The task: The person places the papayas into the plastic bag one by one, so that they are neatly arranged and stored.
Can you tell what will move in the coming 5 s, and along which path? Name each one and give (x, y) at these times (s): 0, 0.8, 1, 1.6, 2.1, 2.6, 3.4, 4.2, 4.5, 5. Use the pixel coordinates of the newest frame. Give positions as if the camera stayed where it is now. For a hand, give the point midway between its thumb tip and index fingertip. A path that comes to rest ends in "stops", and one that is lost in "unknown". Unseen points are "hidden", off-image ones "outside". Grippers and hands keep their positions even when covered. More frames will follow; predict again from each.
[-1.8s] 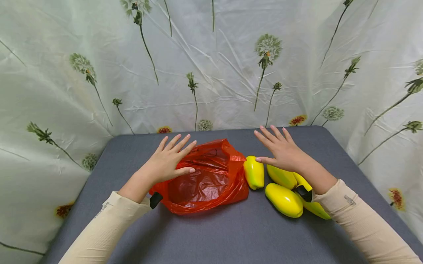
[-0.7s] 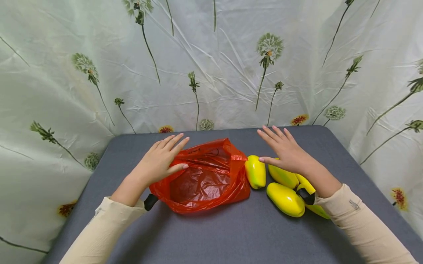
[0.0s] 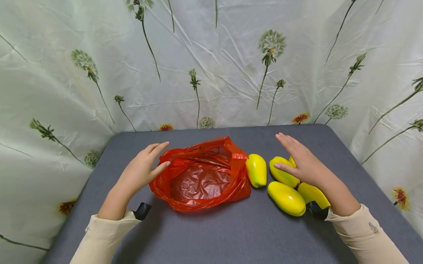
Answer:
yellow papaya: (286, 199) (286, 199) (286, 199) (285, 198) (287, 194) (287, 179) (251, 158) (202, 165) (194, 169) (189, 174)
left hand: (166, 155) (161, 161) (161, 162) stops
right hand: (275, 151) (293, 179) (292, 187) (287, 201) (292, 198) (291, 186) (255, 165) (204, 168) (195, 170) (189, 172)

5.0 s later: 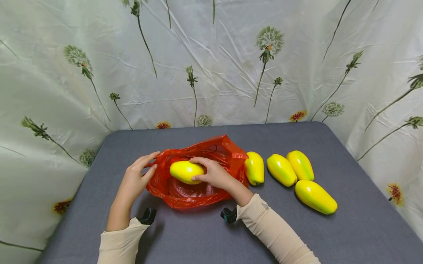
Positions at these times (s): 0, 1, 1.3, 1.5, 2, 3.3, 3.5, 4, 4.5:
right hand: (187, 171) (188, 171) (186, 169) (187, 167) (207, 160) (282, 167) (293, 171) (315, 185) (321, 193)

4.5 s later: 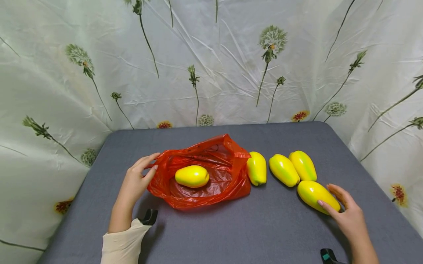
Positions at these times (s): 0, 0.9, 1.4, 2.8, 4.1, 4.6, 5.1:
yellow papaya: (318, 197) (319, 196) (322, 192) (270, 159) (203, 166) (212, 167) (210, 170)
right hand: (324, 193) (323, 195) (328, 192) (275, 163) (202, 167) (211, 167) (211, 171)

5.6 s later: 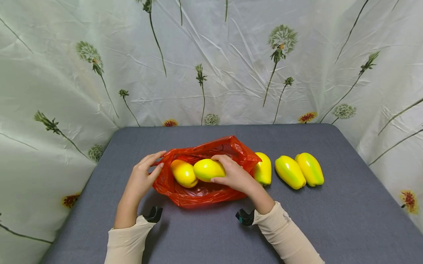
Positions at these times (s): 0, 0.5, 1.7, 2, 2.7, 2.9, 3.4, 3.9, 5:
right hand: (209, 171) (208, 173) (215, 160) (230, 155) (279, 151) (291, 151) (310, 154) (318, 161) (322, 160)

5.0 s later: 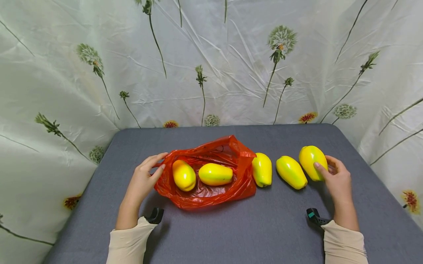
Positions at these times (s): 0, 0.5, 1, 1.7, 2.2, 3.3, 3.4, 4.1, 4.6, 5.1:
yellow papaya: (313, 163) (308, 156) (292, 154) (253, 155) (217, 159) (199, 160) stops
right hand: (322, 160) (316, 154) (298, 153) (256, 158) (216, 159) (197, 156) (197, 156) (200, 158) (202, 157) (206, 155)

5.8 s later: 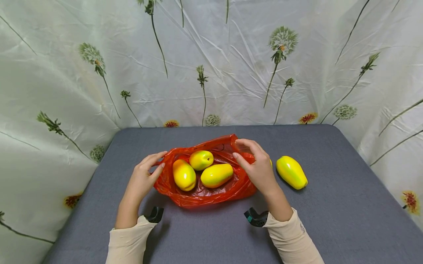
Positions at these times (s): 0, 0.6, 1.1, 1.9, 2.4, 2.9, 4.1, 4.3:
yellow papaya: (292, 172) (292, 172) (292, 172) (292, 172) (290, 173) (292, 164) (228, 157) (214, 163)
right hand: (233, 150) (261, 148) (283, 147) (296, 160) (293, 165) (297, 159) (234, 157) (217, 162)

